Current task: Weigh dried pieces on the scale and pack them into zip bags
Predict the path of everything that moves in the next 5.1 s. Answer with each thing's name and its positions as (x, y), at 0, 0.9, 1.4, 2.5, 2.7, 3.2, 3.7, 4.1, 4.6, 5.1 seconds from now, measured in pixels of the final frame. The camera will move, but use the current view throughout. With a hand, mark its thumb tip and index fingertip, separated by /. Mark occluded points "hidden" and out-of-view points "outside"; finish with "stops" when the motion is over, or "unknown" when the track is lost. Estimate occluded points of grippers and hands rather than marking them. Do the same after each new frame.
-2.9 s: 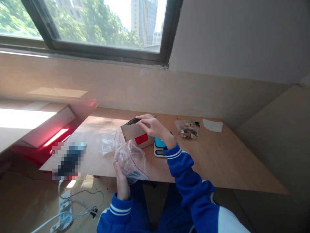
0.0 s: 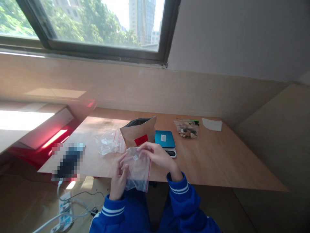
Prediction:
clear zip bag with red seal: (137, 170) (111, 141) stops
clear zip bag with red seal: (187, 129) (185, 129) (199, 135) (157, 177) (158, 174) (171, 167) (159, 169) (154, 165) (149, 165) (146, 167)
tan dried slices: hidden hidden hidden hidden hidden hidden hidden hidden (154, 164) (154, 155)
right hand: (141, 152)/(137, 153) (188, 129)/(187, 126) (204, 132)/(203, 133) (156, 169)/(157, 174) (157, 168)/(159, 173) (182, 153)/(183, 157) (169, 160)/(171, 155) (153, 168)/(153, 155) (150, 169)/(151, 161) (159, 155)/(160, 148)

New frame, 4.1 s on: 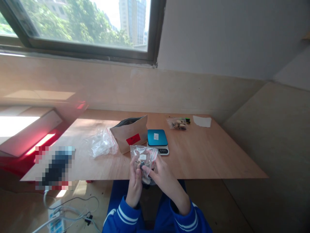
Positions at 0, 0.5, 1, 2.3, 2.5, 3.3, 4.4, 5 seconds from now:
clear zip bag with red seal: (144, 163) (140, 164) (138, 165) (132, 164) (131, 159) (130, 162) stops
tan dried slices: hidden (146, 162) (145, 153) hidden hidden hidden hidden hidden
small brown dried pieces: hidden hidden hidden hidden (138, 160) (140, 144) (128, 123) hidden
left hand: (138, 168)/(136, 155) (132, 165)/(137, 158) (126, 161)/(135, 154) (118, 164)/(126, 155) (124, 161)/(130, 153) (117, 162)/(124, 154) (116, 162)/(121, 154) (118, 162)/(125, 153)
right hand: (144, 166)/(145, 154) (142, 168)/(143, 160) (149, 153)/(151, 146) (141, 154)/(135, 160) (136, 165)/(133, 160) (137, 146)/(135, 141) (129, 125)/(130, 128) (130, 162)/(125, 162)

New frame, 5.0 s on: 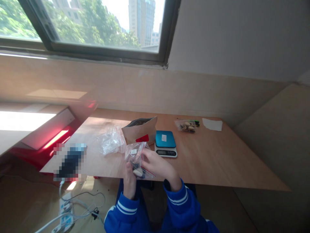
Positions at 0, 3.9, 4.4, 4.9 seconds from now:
clear zip bag with red seal: (137, 160) (122, 161) (125, 163) (109, 140)
left hand: (128, 161)/(134, 152) (108, 162)/(114, 156) (116, 162)/(116, 162) (107, 140)/(94, 137)
right hand: (140, 162)/(135, 162) (142, 133)/(135, 134) (143, 148)/(141, 144) (178, 131)/(182, 125)

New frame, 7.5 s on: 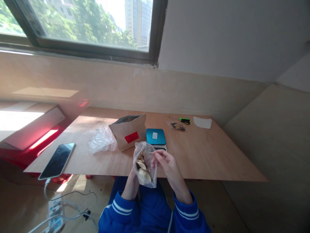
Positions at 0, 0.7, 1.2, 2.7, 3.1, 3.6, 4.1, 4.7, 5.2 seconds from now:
clear zip bag with red seal: (145, 165) (146, 167) (143, 166) (129, 159) (128, 160) (128, 161) (130, 161) (128, 161) (128, 159)
bunch of brown dried pieces: (141, 162) (144, 165) (145, 165) (132, 112) (129, 120) hidden hidden hidden hidden
left hand: (138, 160)/(144, 157) (140, 164)/(143, 156) (135, 161)/(140, 156) (122, 158)/(132, 155) (121, 158)/(132, 155) (120, 158)/(129, 153) (123, 160)/(128, 154) (120, 159)/(127, 153) (116, 159)/(124, 152)
right hand: (156, 152)/(153, 154) (145, 170)/(143, 150) (140, 167)/(139, 159) (134, 111)/(133, 106) (129, 121)/(126, 117) (134, 121)/(130, 120) (133, 171)/(125, 163) (134, 172)/(130, 169) (135, 161)/(132, 161)

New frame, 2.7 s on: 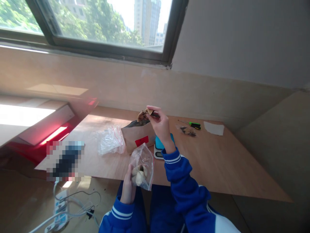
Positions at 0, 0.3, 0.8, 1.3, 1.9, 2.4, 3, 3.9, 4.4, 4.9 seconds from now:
clear zip bag with red seal: (141, 167) (141, 167) (140, 167) (141, 167) (140, 167) (139, 166) (134, 165) (134, 165) (135, 166) (132, 164)
bunch of brown dried pieces: (146, 116) (141, 123) hidden hidden hidden hidden hidden hidden hidden hidden
pale and dark dried pieces: hidden hidden hidden hidden (146, 173) (148, 169) (143, 123) hidden hidden hidden
thin dark dried piece: hidden hidden hidden hidden hidden hidden hidden hidden (136, 174) (140, 169)
left hand: (132, 163)/(141, 160) (131, 163)/(141, 160) (130, 163)/(138, 157) (132, 165)/(137, 158) (129, 164)/(136, 157) (126, 164)/(132, 156) (121, 163)/(127, 156) (121, 164)/(127, 157) (122, 166)/(129, 156) (119, 166)/(126, 155)
right hand: (147, 115)/(146, 109) (141, 125)/(138, 120) (148, 125)/(143, 125) (143, 179)/(135, 169) (144, 180)/(141, 176) (146, 169)/(143, 168) (143, 121)/(141, 122) (143, 117)/(147, 123) (137, 171)/(131, 171) (142, 169)/(137, 167)

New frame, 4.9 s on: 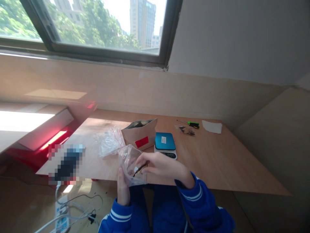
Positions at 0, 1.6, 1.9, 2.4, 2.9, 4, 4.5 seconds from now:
clear zip bag with red seal: (132, 165) (134, 170) (135, 168) (107, 143) hidden (112, 147) (112, 147)
clear zip bag with dark dried pieces: (186, 130) (186, 130) (186, 130) (186, 130) (188, 129) (158, 182) (162, 175)
right hand: (143, 169)/(137, 167) (132, 152)/(131, 148) (140, 145)/(137, 146) (180, 132)/(179, 130) (190, 131)/(188, 132) (156, 168)/(157, 172) (170, 165)/(169, 172)

